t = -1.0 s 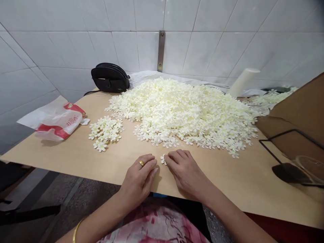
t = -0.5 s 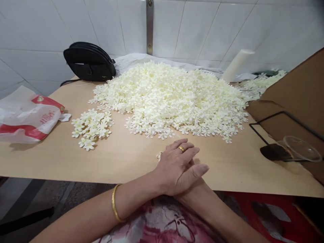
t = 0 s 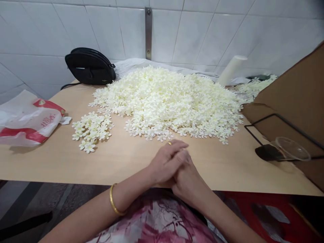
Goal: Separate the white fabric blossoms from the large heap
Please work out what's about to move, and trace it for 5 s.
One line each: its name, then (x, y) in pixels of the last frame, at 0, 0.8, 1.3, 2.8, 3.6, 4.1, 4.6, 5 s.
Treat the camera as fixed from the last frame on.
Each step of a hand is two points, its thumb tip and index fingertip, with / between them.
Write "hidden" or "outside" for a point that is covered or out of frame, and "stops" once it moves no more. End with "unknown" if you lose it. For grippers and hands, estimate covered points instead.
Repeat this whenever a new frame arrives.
white fabric blossom: (163, 148) (170, 140) (172, 111) (173, 113) (164, 114) (160, 113) (167, 111) (160, 113)
left hand: (187, 151)/(191, 148) (171, 145)/(174, 139) (173, 115)/(168, 118) (172, 115)/(174, 118) (166, 118)/(165, 120) (163, 119)/(159, 120) (169, 116)/(166, 118) (165, 116)/(162, 118)
right hand: (166, 165)/(161, 152) (175, 143)/(169, 142) (173, 110)/(172, 120) (173, 114)/(170, 118) (167, 121)/(162, 121) (165, 124)/(159, 127) (169, 116)/(167, 115) (165, 126)/(157, 118)

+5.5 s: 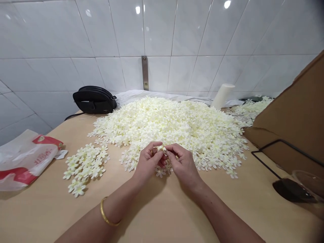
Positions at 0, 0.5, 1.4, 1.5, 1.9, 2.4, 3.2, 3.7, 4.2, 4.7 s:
white fabric blossom: (162, 148) (158, 149) (169, 151) (169, 151) (168, 151) (167, 152) (165, 154) (163, 153) (161, 151) (164, 151)
left hand: (167, 151)/(164, 147) (163, 149)/(160, 151) (167, 152)/(165, 159) (168, 153)/(166, 161) (168, 153)/(168, 161) (167, 153)/(167, 162) (164, 150)/(163, 157) (162, 149)/(159, 156) (161, 149)/(161, 155) (167, 155)/(164, 156)
right hand: (170, 152)/(163, 154) (166, 157)/(158, 156) (172, 148)/(176, 157) (172, 149)/(179, 159) (172, 149)/(167, 146) (170, 149)/(177, 161) (168, 149)/(169, 158) (166, 151)/(166, 154) (167, 154)/(161, 154) (171, 152)/(167, 155)

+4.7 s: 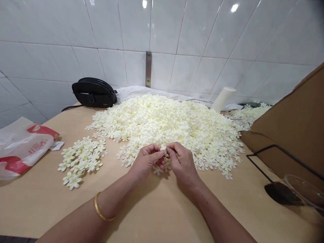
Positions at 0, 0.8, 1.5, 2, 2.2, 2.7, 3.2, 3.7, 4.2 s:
white fabric blossom: (164, 148) (167, 157) (168, 153) (164, 152) (166, 154) (161, 153) (161, 156) (161, 156) (155, 155)
left hand: (167, 153)/(163, 153) (169, 157)/(167, 161) (165, 157)/(165, 160) (164, 155)/(163, 158) (167, 157)/(166, 161) (161, 151)/(160, 158) (162, 155)/(160, 161) (162, 156)/(160, 161) (156, 153)/(154, 160)
right hand: (170, 150)/(166, 152) (183, 137)/(182, 139) (177, 145)/(174, 149) (179, 144)/(175, 146) (174, 148)/(171, 151) (166, 154)/(160, 154) (165, 156)/(161, 159) (165, 153)/(165, 158) (161, 158)/(157, 164)

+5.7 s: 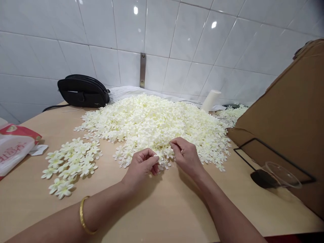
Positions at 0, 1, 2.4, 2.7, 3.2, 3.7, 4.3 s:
white fabric blossom: (158, 159) (164, 152) (158, 153) (159, 154) (159, 154) (154, 149) (160, 150)
left hand: (160, 157)/(158, 163) (167, 151)/(161, 154) (160, 153)/(157, 156) (160, 155)/(157, 157) (160, 156)/(158, 159) (158, 148)/(156, 156) (163, 148)/(157, 157)
right hand: (173, 145)/(170, 149) (169, 150)/(166, 157) (164, 120)/(164, 121) (164, 121)/(163, 123) (170, 128)/(166, 128) (161, 149)/(155, 150) (165, 154)/(160, 161)

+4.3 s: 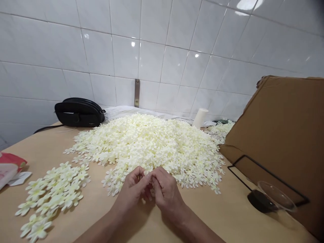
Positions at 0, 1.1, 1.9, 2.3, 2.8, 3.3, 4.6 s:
white fabric blossom: (150, 174) (143, 171) (140, 153) (138, 159) (127, 154) (124, 154) (120, 152)
left hand: (152, 173)/(147, 182) (144, 167)/(142, 175) (140, 149)/(138, 153) (138, 155)/(137, 163) (125, 150)/(127, 160) (121, 150)/(124, 159) (117, 148)/(120, 154)
right hand: (155, 178)/(150, 187) (169, 161)/(168, 163) (175, 143)/(172, 144) (162, 162)/(159, 167) (147, 175)/(149, 175) (164, 156)/(164, 161) (186, 166)/(181, 163)

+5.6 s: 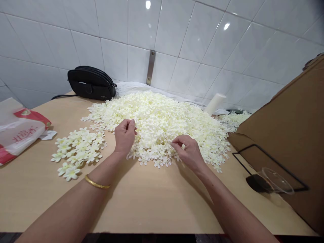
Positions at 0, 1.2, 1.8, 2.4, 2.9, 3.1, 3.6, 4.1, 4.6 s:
white fabric blossom: (136, 126) (135, 125) (135, 125) (133, 126) (114, 131) (159, 143) (162, 138) (160, 140) (161, 141)
left hand: (135, 122)/(136, 129) (133, 122)/(134, 128) (133, 121)/(134, 128) (132, 121)/(133, 128) (115, 125)/(115, 136) (159, 141)/(156, 153) (161, 135)/(160, 144) (160, 135)/(159, 145) (161, 140)/(160, 146)
right hand: (174, 144)/(173, 147) (177, 152)/(174, 156) (176, 158)/(174, 163) (180, 144)/(177, 142) (172, 142)/(171, 144) (167, 142)/(166, 144) (165, 142)/(160, 143) (163, 144)/(160, 142) (165, 143)/(161, 145)

